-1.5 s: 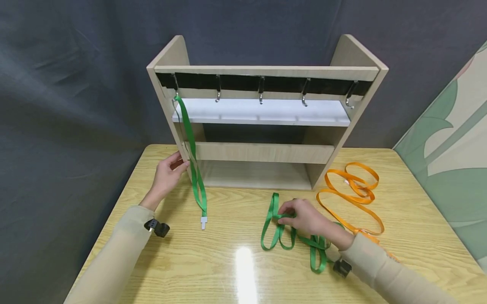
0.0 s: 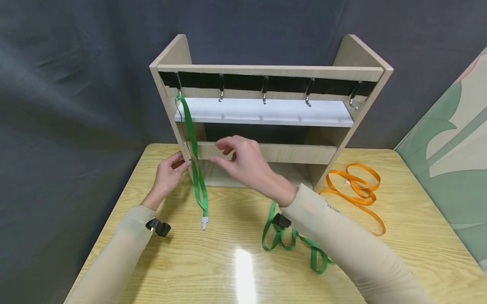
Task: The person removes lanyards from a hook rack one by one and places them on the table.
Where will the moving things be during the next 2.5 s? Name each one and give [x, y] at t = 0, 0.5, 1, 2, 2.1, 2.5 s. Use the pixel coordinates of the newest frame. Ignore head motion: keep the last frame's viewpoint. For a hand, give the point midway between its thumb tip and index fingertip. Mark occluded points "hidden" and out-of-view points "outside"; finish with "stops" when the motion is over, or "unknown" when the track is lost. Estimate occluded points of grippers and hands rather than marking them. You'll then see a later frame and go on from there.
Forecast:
right hand: [219, 153] [193, 118] [185, 106] [182, 101] [181, 100] unknown

